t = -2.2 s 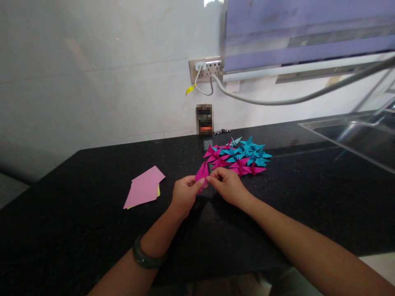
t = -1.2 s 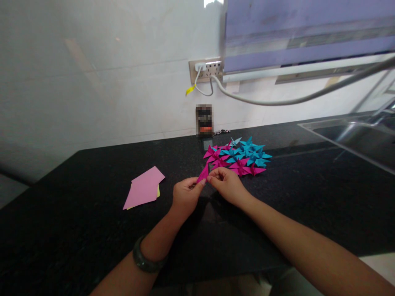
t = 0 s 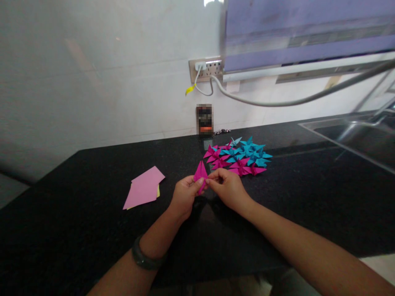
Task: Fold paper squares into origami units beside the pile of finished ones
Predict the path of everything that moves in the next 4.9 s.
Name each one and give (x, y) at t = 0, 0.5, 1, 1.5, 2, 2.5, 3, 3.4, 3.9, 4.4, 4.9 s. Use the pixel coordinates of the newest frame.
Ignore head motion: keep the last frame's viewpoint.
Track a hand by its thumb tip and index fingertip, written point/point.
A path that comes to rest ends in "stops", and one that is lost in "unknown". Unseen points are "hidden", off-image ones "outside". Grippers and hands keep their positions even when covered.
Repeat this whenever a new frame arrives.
magenta folded origami paper: (201, 176) (202, 174) (208, 176) (201, 175) (203, 177) (202, 184) (204, 182) (205, 186) (206, 187) (206, 188) (206, 182)

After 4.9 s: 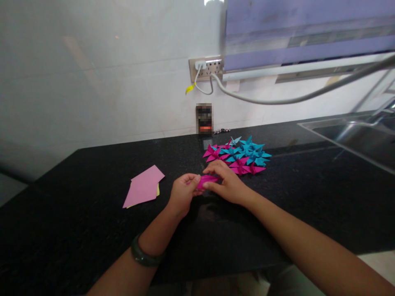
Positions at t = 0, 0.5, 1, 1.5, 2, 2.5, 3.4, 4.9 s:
left hand: (203, 177)/(201, 180) (202, 177)/(199, 177) (203, 178)/(201, 179) (205, 181)/(201, 174) (204, 182)/(201, 173) (203, 181)/(205, 182) (207, 182)/(206, 182) (203, 182)/(204, 187)
right hand: (205, 184)/(203, 176) (205, 187)/(203, 187) (206, 182)/(206, 182) (208, 181)/(205, 179) (206, 185)/(204, 185) (208, 178)/(209, 182) (210, 174)/(207, 174) (207, 178)/(202, 177)

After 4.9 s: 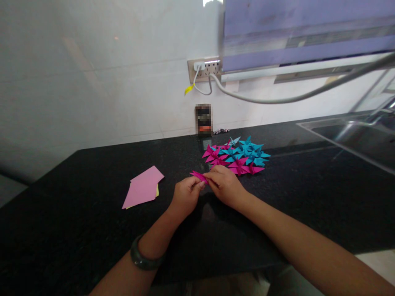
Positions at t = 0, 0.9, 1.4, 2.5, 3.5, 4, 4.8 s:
left hand: (202, 183)/(204, 188) (200, 181)/(203, 184) (201, 182)/(205, 184) (201, 181)/(205, 181) (203, 181)/(201, 178) (198, 176)/(197, 172) (203, 182)/(205, 184)
right hand: (207, 179)/(202, 178) (207, 181)/(205, 181) (209, 180)/(206, 182) (207, 177)/(208, 177) (207, 177)/(210, 176) (207, 176)/(207, 177) (207, 180)/(207, 184)

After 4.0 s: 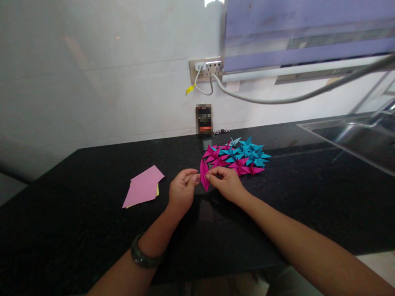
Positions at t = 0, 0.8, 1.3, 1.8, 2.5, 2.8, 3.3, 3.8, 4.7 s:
magenta folded origami paper: (204, 175) (203, 173) (202, 173) (201, 178) (204, 179) (205, 178) (205, 177) (203, 182) (206, 183)
left hand: (198, 176)/(197, 172) (203, 182)/(205, 184) (201, 177)/(202, 181) (201, 177)/(201, 178) (203, 178)/(202, 182) (207, 183)/(208, 186) (205, 180)/(207, 186) (204, 180)/(202, 183) (205, 184)/(207, 189)
right hand: (208, 176)/(207, 177) (207, 180)/(208, 184) (205, 181)/(202, 182) (204, 181)/(206, 168) (203, 179)/(208, 184) (205, 176)/(209, 182) (207, 177)/(209, 183) (205, 179)/(206, 180) (205, 181)/(207, 180)

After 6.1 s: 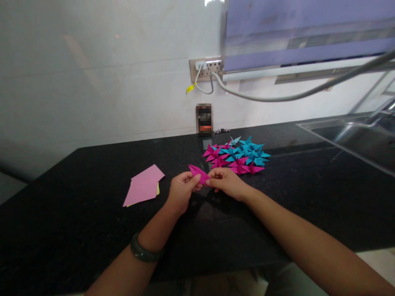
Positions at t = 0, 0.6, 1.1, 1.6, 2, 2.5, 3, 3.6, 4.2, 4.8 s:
magenta folded origami paper: (200, 175) (210, 175) (212, 174) (211, 177) (203, 167) (206, 175) (207, 173) (203, 172) (203, 173) (205, 176)
left hand: (202, 176)/(200, 177) (212, 186)/(211, 189) (212, 187)/(213, 191) (213, 186)/(213, 192) (205, 177)/(207, 180) (209, 183)/(211, 191) (208, 182)/(210, 180) (202, 178)/(194, 174) (204, 178)/(197, 177) (207, 180)/(201, 173)
right hand: (204, 182)/(208, 182) (203, 182)/(206, 180) (205, 177)/(208, 184) (213, 162)/(206, 170) (206, 175)/(210, 173) (207, 178)/(209, 176) (207, 179)/(213, 180) (206, 176)/(208, 171) stops

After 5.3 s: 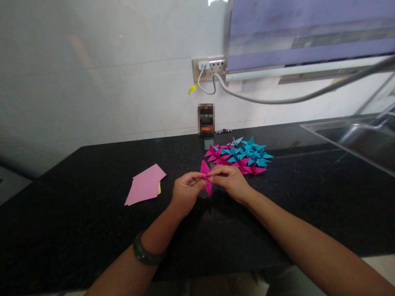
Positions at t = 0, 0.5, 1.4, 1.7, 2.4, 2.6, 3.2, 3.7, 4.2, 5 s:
magenta folded origami paper: (207, 177) (208, 176) (205, 178) (206, 179) (207, 172) (203, 174) (204, 179) (208, 183) (205, 182) (206, 187)
right hand: (209, 180)/(209, 177) (212, 178)/(210, 181) (206, 180)/(211, 184) (207, 179)/(213, 185) (209, 176)/(209, 181) (207, 176)/(206, 177) (206, 182)/(206, 178) (212, 180)/(210, 181) (206, 180)/(206, 179) (207, 183)/(211, 184)

